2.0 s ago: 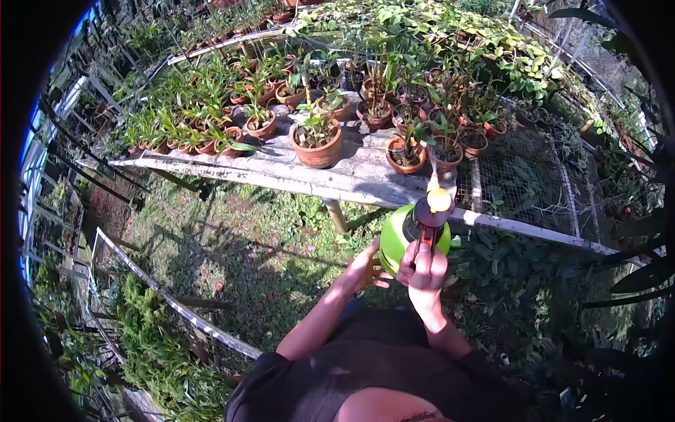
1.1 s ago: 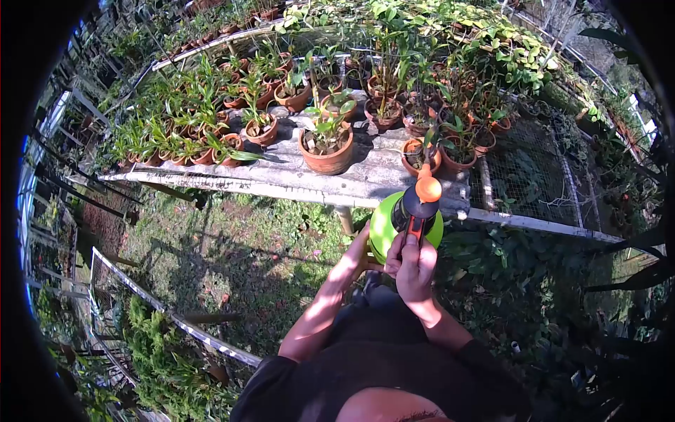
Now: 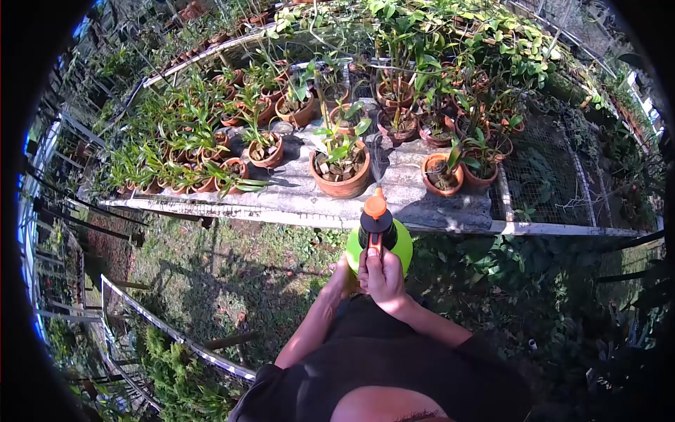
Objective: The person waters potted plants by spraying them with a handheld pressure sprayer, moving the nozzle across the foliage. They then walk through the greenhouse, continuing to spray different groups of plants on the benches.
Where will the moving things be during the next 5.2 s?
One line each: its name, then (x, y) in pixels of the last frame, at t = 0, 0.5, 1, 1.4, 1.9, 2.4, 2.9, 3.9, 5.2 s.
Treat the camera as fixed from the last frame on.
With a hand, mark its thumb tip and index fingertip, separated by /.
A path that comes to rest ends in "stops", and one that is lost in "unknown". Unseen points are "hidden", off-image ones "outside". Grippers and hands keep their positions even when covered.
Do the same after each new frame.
green handheld pressure sprayer: (379, 242) (308, 237) (307, 235) (339, 246) (402, 203) (414, 203) (424, 181) (399, 250) (327, 311)
left hand: (353, 246)/(366, 256) (284, 237)/(310, 247) (285, 235)/(311, 243) (317, 248)/(338, 263) (372, 208)/(389, 220) (386, 214)/(404, 233) (391, 188)/(405, 198) (369, 250)/(391, 260) (308, 306)/(329, 305)
right hand: (371, 250)/(365, 266) (289, 244)/(281, 260) (288, 243)/(280, 256) (331, 248)/(324, 268) (411, 200)/(405, 224) (423, 190)/(421, 206) (437, 170)/(434, 190) (409, 257)/(404, 277) (315, 331)/(315, 345)

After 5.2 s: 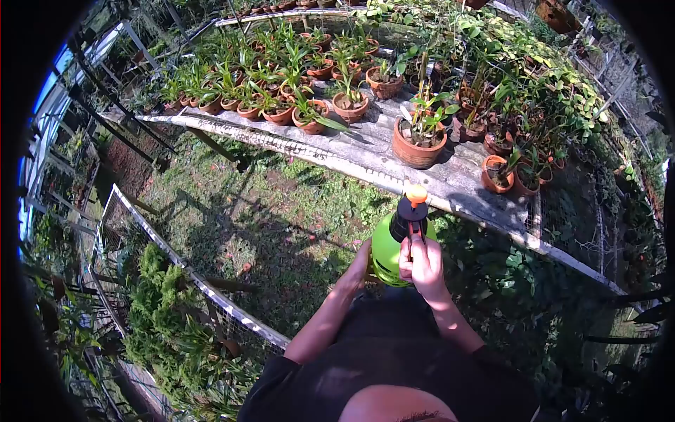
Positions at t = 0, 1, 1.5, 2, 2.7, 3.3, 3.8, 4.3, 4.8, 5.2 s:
green handheld pressure sprayer: (405, 238) (406, 226) (362, 197) (370, 159) (327, 142) (297, 165) (317, 147) (350, 119) (367, 108) (378, 99)
left hand: (372, 241)/(388, 248) (374, 230)/(391, 240) (337, 214)/(355, 210) (343, 181)/(360, 183) (300, 152)/(320, 158) (280, 176)/(301, 186) (298, 152)/(320, 171) (326, 129)/(343, 145) (342, 125)/(356, 139) (349, 113)/(360, 129)
right hand: (415, 236)/(406, 255) (417, 222)/(412, 242) (366, 188)/(367, 207) (378, 138)/(377, 155) (328, 133)/(326, 149) (284, 147)/(279, 163) (305, 127)/(298, 142) (345, 95)/(338, 107) (368, 85)/(364, 94) (379, 73)/(373, 82)

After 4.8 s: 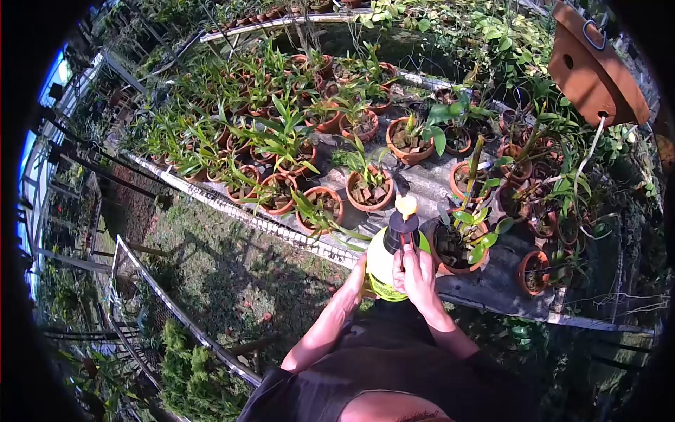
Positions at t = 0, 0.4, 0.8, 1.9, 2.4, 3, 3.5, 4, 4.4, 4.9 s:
green handheld pressure sprayer: (399, 248) (414, 233) (400, 244) (335, 279) (278, 338) (308, 313) (284, 285) (233, 286) (207, 291) (192, 282)
left hand: (364, 253)/(381, 261) (372, 232)/(386, 239) (363, 248)/(383, 253) (325, 277)/(324, 282) (275, 327)/(284, 328) (291, 293)/(314, 294) (268, 273)/(293, 275) (236, 276)/(251, 289) (208, 284)/(227, 288) (192, 272)/(215, 271)
right hand: (405, 248)/(399, 264) (425, 236)/(414, 254) (404, 248)/(397, 266) (295, 333)/(292, 341) (256, 361)/(262, 370) (285, 340)/(284, 349) (264, 304)/(264, 317) (203, 297)/(208, 308) (182, 298)/(184, 311) (165, 294)/(166, 306)

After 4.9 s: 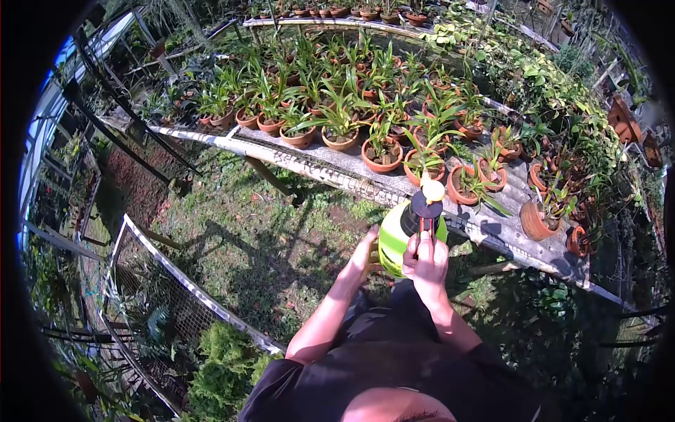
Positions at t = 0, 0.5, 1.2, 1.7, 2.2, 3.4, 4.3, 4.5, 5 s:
green handheld pressure sprayer: (415, 229) (385, 215) (345, 169) (301, 193) (259, 209) (230, 219) (254, 186) (253, 181) (228, 185)
left hand: (374, 228)/(386, 232) (350, 214)/(365, 223) (319, 175)/(333, 182) (290, 199)/(307, 209) (254, 196)/(274, 214) (228, 216)/(249, 233) (250, 186)/(261, 199) (250, 185)/(261, 200) (236, 182)/(241, 202)
right hand: (425, 232)/(413, 254) (389, 216)/(377, 231) (342, 159)/(332, 174) (279, 179)/(273, 193) (237, 206)/(227, 218) (203, 209)/(200, 222) (243, 174)/(232, 187) (234, 163)/(228, 176) (213, 171)/(204, 179)

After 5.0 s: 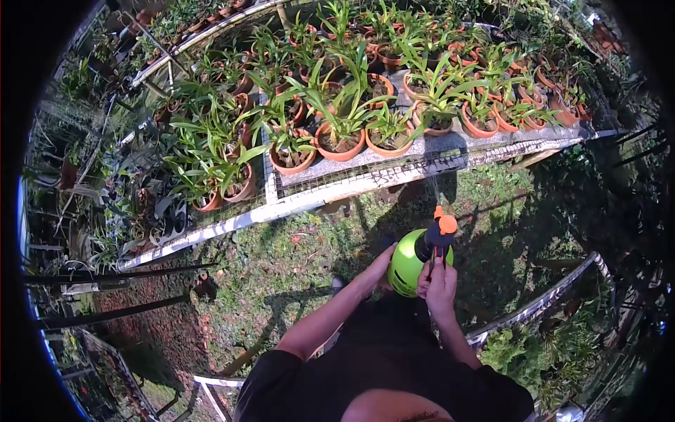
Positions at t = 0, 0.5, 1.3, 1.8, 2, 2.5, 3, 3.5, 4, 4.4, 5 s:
green handheld pressure sprayer: (423, 253) (343, 291) (354, 314) (323, 298) (342, 285) (336, 245) (349, 196) (365, 181) (344, 188) (364, 172) (311, 190)
left hand: (395, 243)/(409, 257) (318, 271)/(345, 276) (337, 293)/(360, 304) (305, 284)/(327, 291) (320, 267)/(343, 278) (312, 242)/(337, 251) (317, 201)/(342, 205) (332, 187)/(355, 196) (313, 196)/(338, 204) (328, 180)/(354, 187) (283, 208)/(308, 204)
right hand: (438, 257)/(428, 275) (331, 324)/(326, 336) (342, 333)/(337, 349) (311, 319)/(307, 334) (334, 305)/(328, 321) (324, 255)/(323, 275) (350, 189)/(346, 218) (366, 169)/(362, 196) (341, 177)/(340, 201) (366, 161)/(359, 186) (301, 183)/(301, 208)

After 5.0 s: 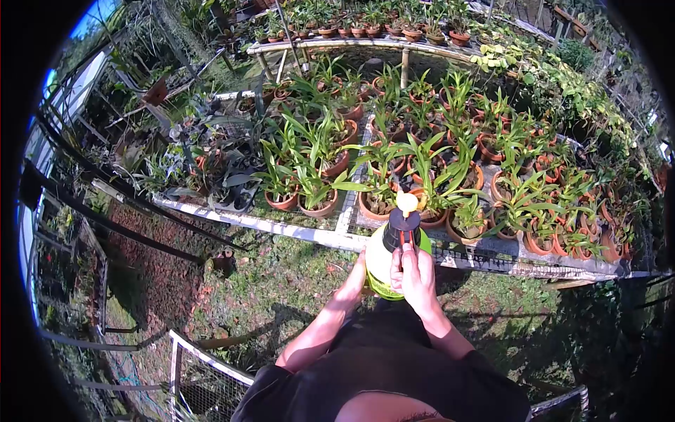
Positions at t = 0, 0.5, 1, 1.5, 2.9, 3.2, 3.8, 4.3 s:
green handheld pressure sprayer: (400, 248) (377, 250) (296, 257) (277, 275) (305, 335) (303, 334) (282, 303) (223, 239)
left hand: (363, 248)/(382, 254) (344, 247)/(367, 252) (278, 248)/(301, 256) (273, 260)/(293, 271) (293, 310)/(316, 322) (291, 310)/(311, 322) (276, 281)/(300, 289) (226, 235)/(245, 242)
right hand: (407, 245)/(397, 263) (381, 248)/(369, 266) (283, 256)/(275, 270) (243, 281)/(237, 292) (282, 354)/(275, 365) (280, 352)/(273, 363) (254, 312)/(248, 327) (196, 235)/(192, 247)

